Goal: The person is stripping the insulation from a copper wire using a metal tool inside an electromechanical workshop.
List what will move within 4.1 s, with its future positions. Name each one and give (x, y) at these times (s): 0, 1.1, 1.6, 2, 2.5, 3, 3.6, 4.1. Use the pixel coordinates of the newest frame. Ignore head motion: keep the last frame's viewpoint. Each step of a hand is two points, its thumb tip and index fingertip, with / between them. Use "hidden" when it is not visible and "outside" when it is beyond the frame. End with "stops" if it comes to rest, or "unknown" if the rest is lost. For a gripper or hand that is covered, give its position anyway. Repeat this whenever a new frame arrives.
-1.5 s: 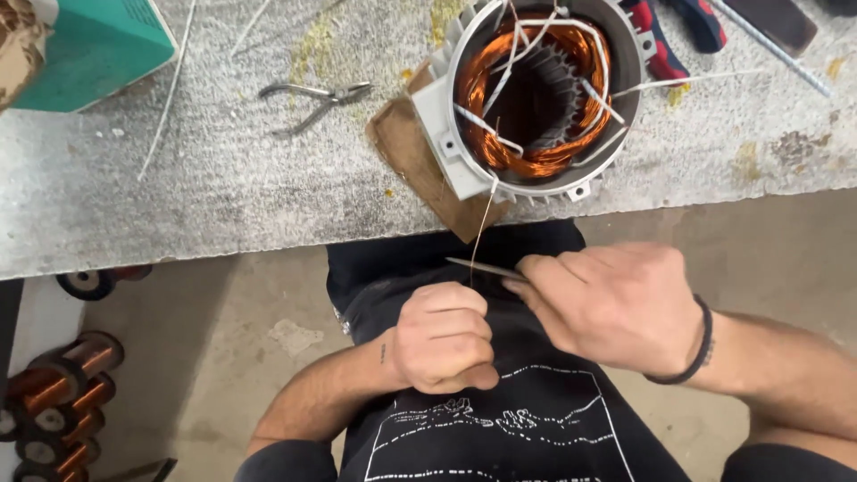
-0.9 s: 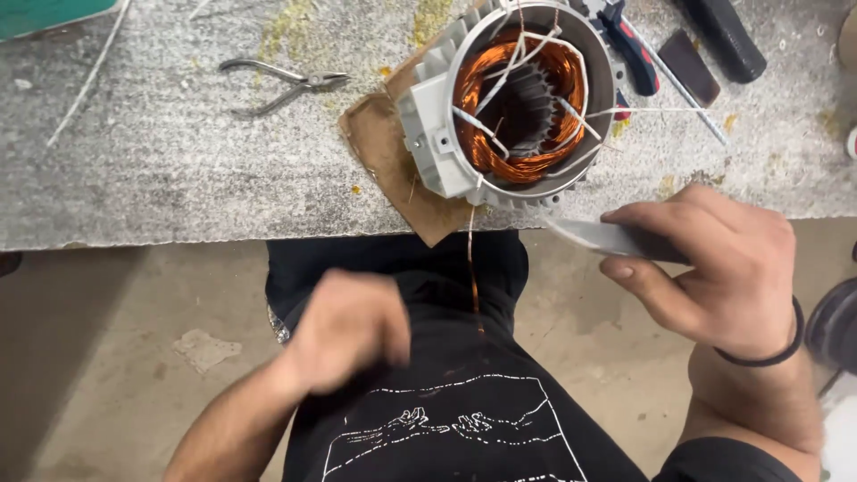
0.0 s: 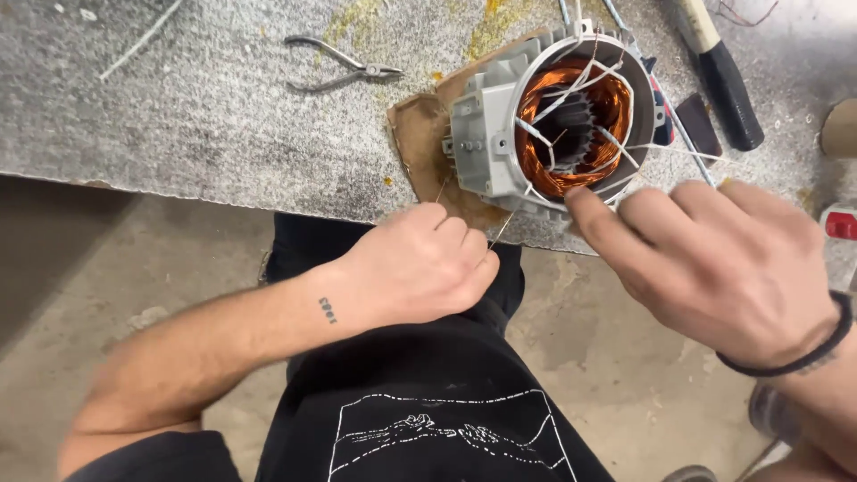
flat metal scraper blade: (552, 205) (524, 258) (530, 258) (551, 252) (604, 226) (565, 221) (552, 241) (570, 241)
thin copper lead wire: (502, 230) (508, 248) (501, 255) (523, 256) (534, 237) (517, 242) (521, 249) (538, 257)
left hand: (466, 273)/(449, 270) (468, 308)/(450, 304) (467, 326)/(448, 315) (502, 349)/(491, 327) (491, 326)/(472, 319) (477, 341)/(481, 327) (492, 339)/(497, 326) (507, 342)/(504, 331)
right hand: (615, 225)/(584, 194) (587, 270)/(568, 234) (590, 261)/(582, 223) (631, 267)/(594, 236) (645, 271)/(630, 216) (640, 256)/(603, 215) (615, 282)/(595, 234) (644, 273)/(604, 239)

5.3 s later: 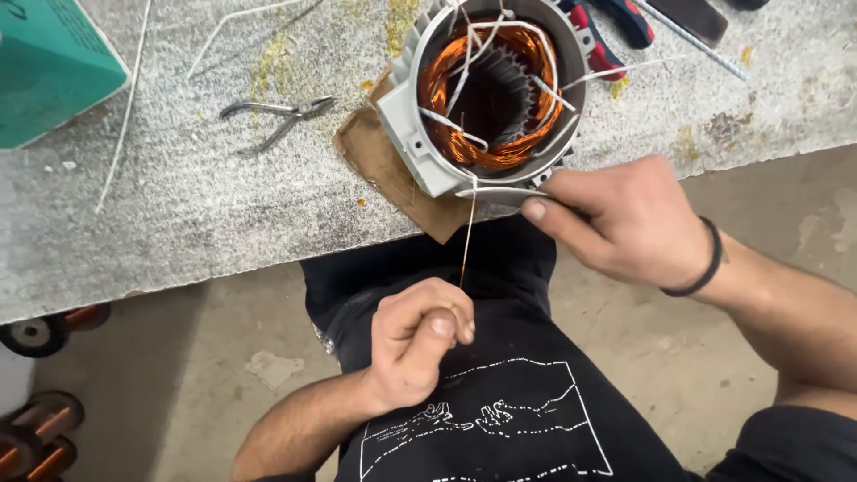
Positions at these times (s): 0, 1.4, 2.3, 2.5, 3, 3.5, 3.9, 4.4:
flat metal scraper blade: (512, 197) (483, 220) (596, 115) (605, 128) (618, 135) stops
red and blue handled pliers: (605, 27) (605, 27) (605, 27) (605, 27) (605, 27) (625, 23) (797, 23) (632, 288)
small steel cutting pliers: (281, 118) (281, 118) (299, 115) (292, 118) (213, 133) stops
thin copper lead wire: (467, 244) (445, 241) (459, 283) (459, 283) (459, 283) (453, 239) (473, 265) (486, 223)
left hand: (448, 312)/(465, 329) (405, 307)/(423, 326) (310, 124)/(289, 68) (288, 134)/(281, 110) (367, 221)/(367, 211) (478, 276)/(467, 300) (498, 414)/(478, 393) (482, 265)/(496, 279)
right hand: (526, 222)/(558, 226) (493, 253)/(516, 231) (583, 124)/(597, 102) (600, 165)/(603, 157) (625, 105)/(649, 77) (609, 71)/(652, 23) (834, 45)/(770, 4) (586, 295)/(567, 271)

